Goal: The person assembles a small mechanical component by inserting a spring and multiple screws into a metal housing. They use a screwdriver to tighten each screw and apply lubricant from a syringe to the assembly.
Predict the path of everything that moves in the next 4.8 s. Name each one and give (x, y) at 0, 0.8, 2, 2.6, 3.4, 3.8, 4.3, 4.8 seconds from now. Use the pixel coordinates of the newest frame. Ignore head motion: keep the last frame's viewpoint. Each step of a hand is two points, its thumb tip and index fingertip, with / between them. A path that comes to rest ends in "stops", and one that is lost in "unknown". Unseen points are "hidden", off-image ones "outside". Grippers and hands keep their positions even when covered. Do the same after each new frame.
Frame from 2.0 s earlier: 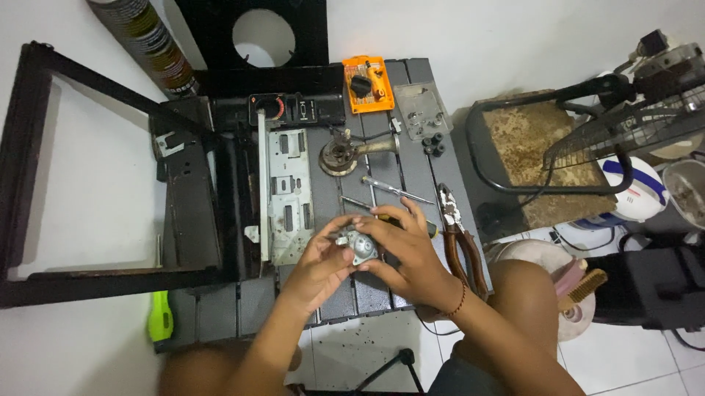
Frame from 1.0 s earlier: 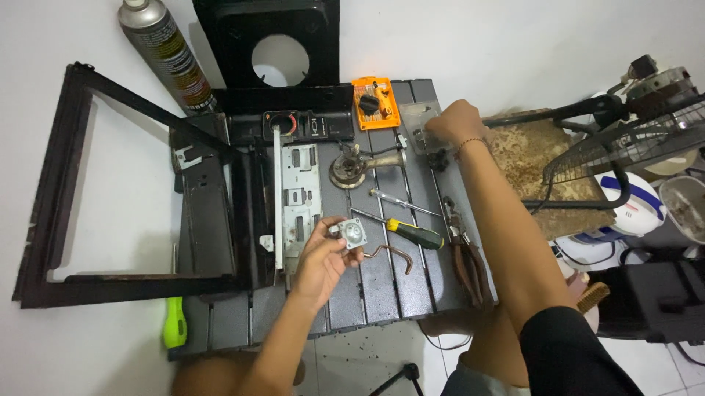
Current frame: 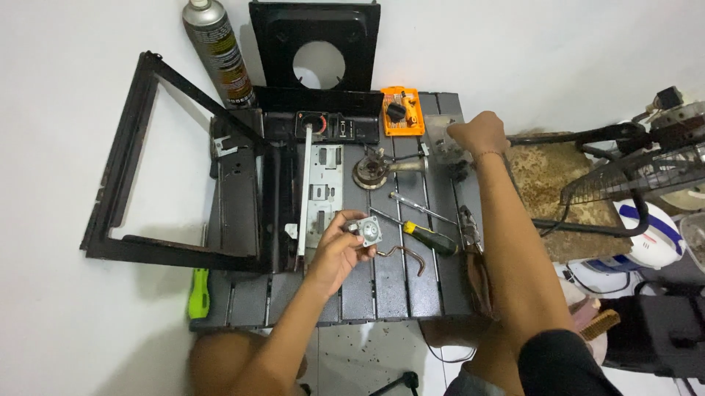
right hand: (454, 133)/(467, 134) (380, 228)/(378, 224) (381, 230)/(377, 230) (380, 233)/(381, 228) stops

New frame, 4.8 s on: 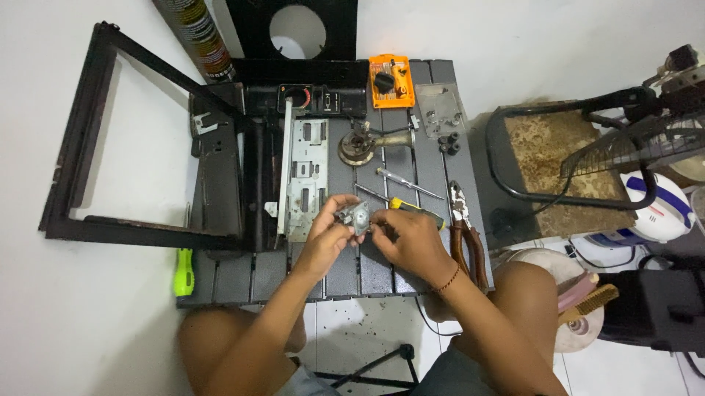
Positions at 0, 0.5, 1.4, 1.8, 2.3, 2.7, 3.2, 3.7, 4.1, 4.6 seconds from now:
small silver metal valve housing: (356, 217) (354, 216) (353, 212) (353, 212) (352, 212) (352, 210) (353, 208) (355, 208) (345, 202) (342, 219)
yellow and dark green screwdriver: (400, 205) (400, 205) (400, 205) (400, 205) (400, 205) (400, 205) (400, 205) (400, 205) (399, 207) (408, 221)
left hand: (353, 232)/(358, 206) (352, 227)/(356, 203) (354, 226)/(353, 200) (355, 226)/(352, 198) (356, 228)/(354, 200) (353, 222)/(352, 197) (359, 222)/(351, 192) (358, 221)/(355, 200) (336, 204)/(343, 197) (335, 214)/(340, 210)
right hand: (374, 225)/(373, 222) (379, 225)/(376, 220) (364, 227)/(363, 226) (362, 227)/(361, 225) (364, 228)/(361, 227) (363, 227)/(362, 223) (364, 221)/(366, 221) (370, 224)/(368, 221) (403, 220)/(403, 203) (407, 227)/(405, 213)

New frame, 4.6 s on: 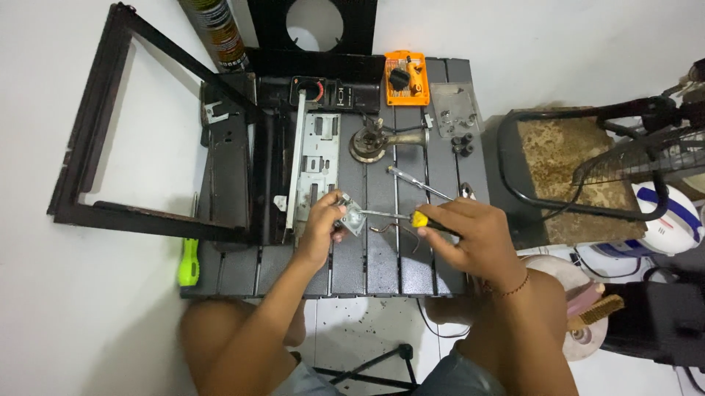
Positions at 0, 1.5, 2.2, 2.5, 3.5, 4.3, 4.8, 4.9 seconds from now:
small silver metal valve housing: (351, 216) (343, 209) (341, 206) (341, 214) (331, 221) (357, 220) (369, 224) (370, 224)
yellow and dark green screwdriver: (423, 221) (419, 227) (419, 229) (412, 236) (403, 257) (426, 234) (419, 230) (419, 230)
left hand: (345, 210)/(349, 206) (356, 205)/(344, 211) (355, 206)/(344, 211) (337, 200)/(346, 225) (324, 212)/(330, 226) (362, 226)/(360, 213) (377, 233)/(368, 215) (378, 235)/(368, 214)
right hand: (420, 227)/(418, 213) (420, 245)/(422, 216) (424, 237)/(415, 220) (416, 245)/(417, 229) (400, 269)/(407, 250) (427, 246)/(423, 227) (461, 195)/(461, 188) (493, 145)/(492, 140)

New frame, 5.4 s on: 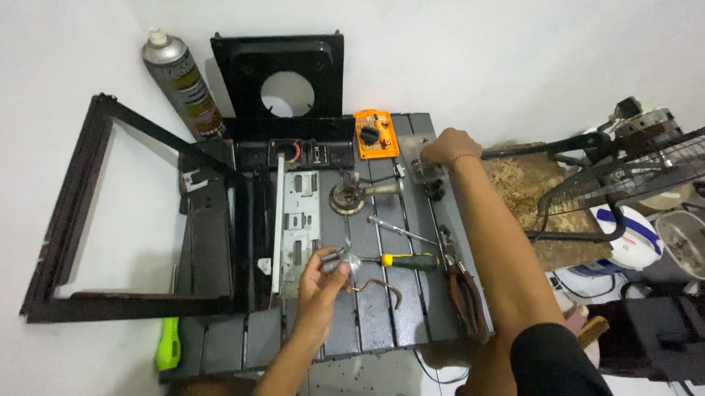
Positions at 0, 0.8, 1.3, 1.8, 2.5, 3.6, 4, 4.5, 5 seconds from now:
small metal screw: hidden hidden hidden hidden (404, 177) (343, 266) (343, 266) (346, 267) (349, 265)
left hand: (347, 266)/(340, 252) (343, 263)/(336, 250) (344, 262)/(338, 250) (339, 259)/(339, 250) (324, 254)/(332, 244) (335, 252)/(334, 240) (333, 251)/(330, 239) (336, 252)/(334, 240) (341, 256)/(333, 240)
right hand: (427, 156)/(437, 158) (437, 152)/(438, 152) (433, 157)/(434, 154) (429, 151)/(434, 152) (406, 177)/(407, 168) (347, 268)/(343, 268) (347, 267)/(341, 266) (350, 267)/(348, 265) (352, 267)/(350, 265)

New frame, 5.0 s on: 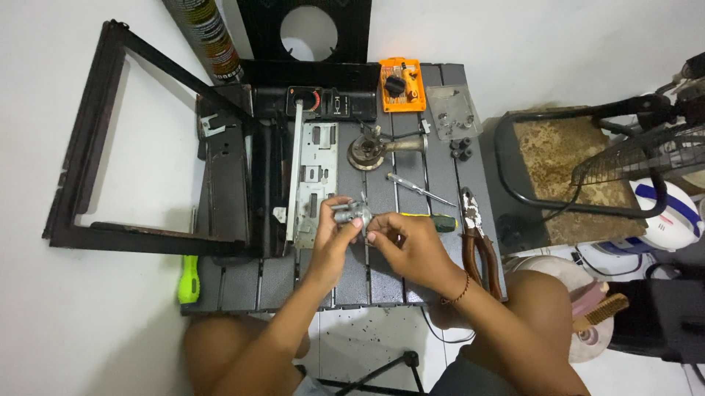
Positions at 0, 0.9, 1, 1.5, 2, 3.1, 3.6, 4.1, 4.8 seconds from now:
yellow and dark green screwdriver: (414, 219) (414, 219) (414, 219) (414, 219) (414, 219) (414, 219) (411, 214) (425, 211) (400, 228)
left hand: (360, 221)/(352, 203) (360, 219)/(353, 207) (358, 218)/(350, 205) (378, 241)/(362, 209) (358, 220)/(350, 205) (363, 222)/(349, 199) (346, 212)/(353, 202) (336, 206)/(350, 200) (336, 208)/(344, 201)
right hand: (370, 233)/(369, 231) (371, 233)/(366, 229) (370, 233)/(368, 229) (375, 238)/(379, 246) (368, 237)/(368, 232) (368, 232)/(367, 238) (401, 219)/(403, 214) (435, 225)/(429, 208) (411, 239)/(397, 220)

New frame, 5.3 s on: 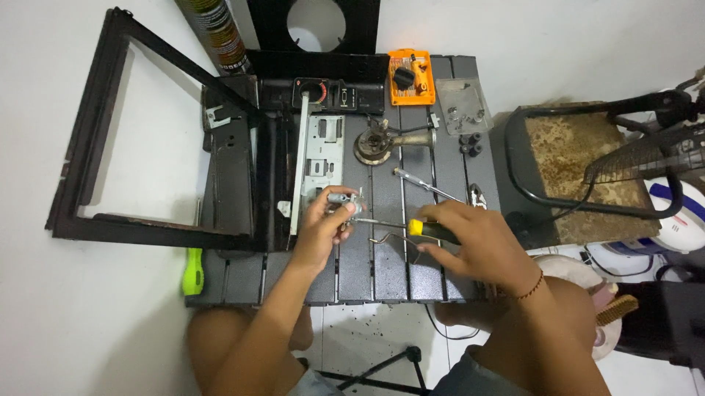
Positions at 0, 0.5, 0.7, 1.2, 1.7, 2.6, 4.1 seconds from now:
right hand: (426, 247)/(417, 218) (435, 237)/(434, 217) (429, 227)/(427, 223) (422, 244)/(422, 219) (425, 238)/(427, 219) (421, 236)/(417, 225) (427, 235)/(416, 238)

